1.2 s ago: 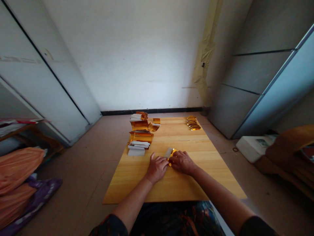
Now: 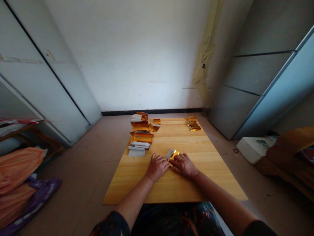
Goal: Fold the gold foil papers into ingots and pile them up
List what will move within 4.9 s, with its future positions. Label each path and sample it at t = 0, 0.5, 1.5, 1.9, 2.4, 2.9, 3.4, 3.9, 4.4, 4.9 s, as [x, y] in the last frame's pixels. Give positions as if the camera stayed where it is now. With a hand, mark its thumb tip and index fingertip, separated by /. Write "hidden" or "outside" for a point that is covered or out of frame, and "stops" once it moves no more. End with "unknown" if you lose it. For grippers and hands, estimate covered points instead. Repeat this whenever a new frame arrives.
left hand: [169, 164]/[169, 165] [168, 164]/[169, 166] [164, 169]/[168, 169] [165, 170]/[168, 168] [166, 172]/[170, 167] [167, 172]/[170, 168] [168, 162]/[168, 164] [165, 160]/[165, 162] [165, 163]/[167, 165] [166, 164]/[167, 164]
right hand: [172, 167]/[170, 163] [173, 167]/[171, 166] [172, 160]/[174, 162] [172, 160]/[172, 161] [172, 160]/[172, 161] [174, 161]/[173, 162] [174, 163]/[173, 162] [172, 167]/[172, 169] stops

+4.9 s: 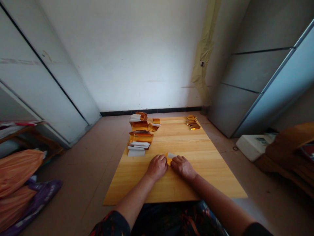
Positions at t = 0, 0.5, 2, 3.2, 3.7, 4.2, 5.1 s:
left hand: [166, 164]/[167, 164] [167, 162]/[167, 164] [167, 167]/[169, 164] [167, 168]/[173, 163] [168, 169]/[173, 163] [169, 170]/[173, 163] [165, 164]/[167, 164]
right hand: [172, 165]/[173, 168] [172, 165]/[174, 166] [175, 159]/[177, 160] [177, 160]/[177, 160] [178, 158]/[177, 159] [177, 159]/[179, 157] [173, 172]/[170, 168]

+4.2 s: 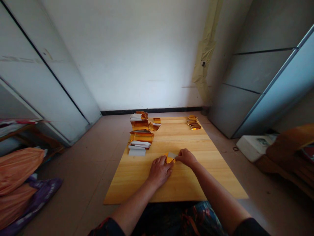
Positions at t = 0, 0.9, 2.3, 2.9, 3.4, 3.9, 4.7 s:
left hand: [170, 170]/[174, 163] [165, 164]/[167, 164] [168, 168]/[167, 165] [167, 165]/[167, 164] [167, 166]/[167, 164] [167, 165]/[168, 164] [163, 163]/[167, 161]
right hand: [177, 159]/[179, 157] [173, 172]/[170, 168] [171, 163]/[170, 165] [170, 163]/[171, 164] [175, 162]/[172, 162] [176, 161]/[173, 160] [173, 164]/[174, 167]

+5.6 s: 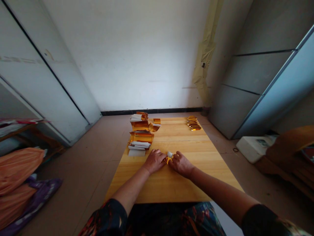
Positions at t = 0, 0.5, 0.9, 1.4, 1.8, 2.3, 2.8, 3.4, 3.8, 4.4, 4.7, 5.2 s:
left hand: [166, 161]/[166, 159] [168, 162]/[167, 158] [165, 160]/[167, 160] [165, 158]/[168, 159] [165, 155]/[168, 154] [164, 155]/[166, 155] [166, 155]/[168, 156] [163, 159]/[168, 158] [164, 160]/[168, 162] [165, 160]/[168, 160] [164, 157]/[167, 153] [163, 156]/[167, 152]
right hand: [171, 163]/[172, 165] [171, 163]/[171, 163] [174, 161]/[173, 161] [176, 158]/[175, 160] [177, 155]/[175, 156] [177, 154]/[177, 156] [177, 155]/[176, 156] [178, 157]/[175, 157] [176, 159]/[175, 162] [176, 157]/[175, 159] [175, 155]/[176, 157] [175, 155]/[176, 156]

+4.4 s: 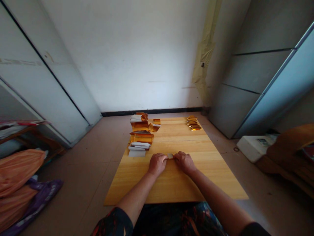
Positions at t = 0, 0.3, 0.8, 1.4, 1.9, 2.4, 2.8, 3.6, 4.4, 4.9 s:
left hand: [165, 160]/[168, 160] [164, 157]/[168, 153] [163, 157]/[168, 153] [166, 157]/[170, 157] stops
right hand: [176, 157]/[175, 160] [176, 155]/[176, 157] [175, 155]/[176, 156] [176, 156]/[177, 156] [178, 157]/[176, 158] [174, 157]/[172, 157] [174, 156]/[172, 157] [174, 156]/[172, 156] [168, 158]/[172, 154] [177, 157]/[174, 157]

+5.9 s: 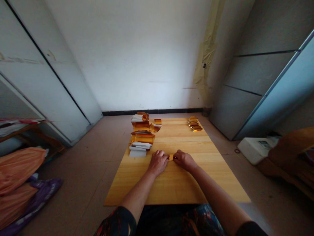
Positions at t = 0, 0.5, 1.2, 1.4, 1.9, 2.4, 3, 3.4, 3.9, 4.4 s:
gold foil paper: [171, 157] [170, 156] [169, 155] [169, 155] [170, 151] [174, 149] [175, 149] [175, 150] [178, 148] [181, 146]
left hand: [168, 159]/[170, 157] [167, 157]/[168, 157] [166, 157]/[167, 148] [166, 157]/[166, 147] [169, 152]/[164, 144] [175, 151]/[168, 143] [174, 152]/[172, 145] [174, 153]/[171, 145] [174, 152]/[172, 145] [176, 150]/[175, 146]

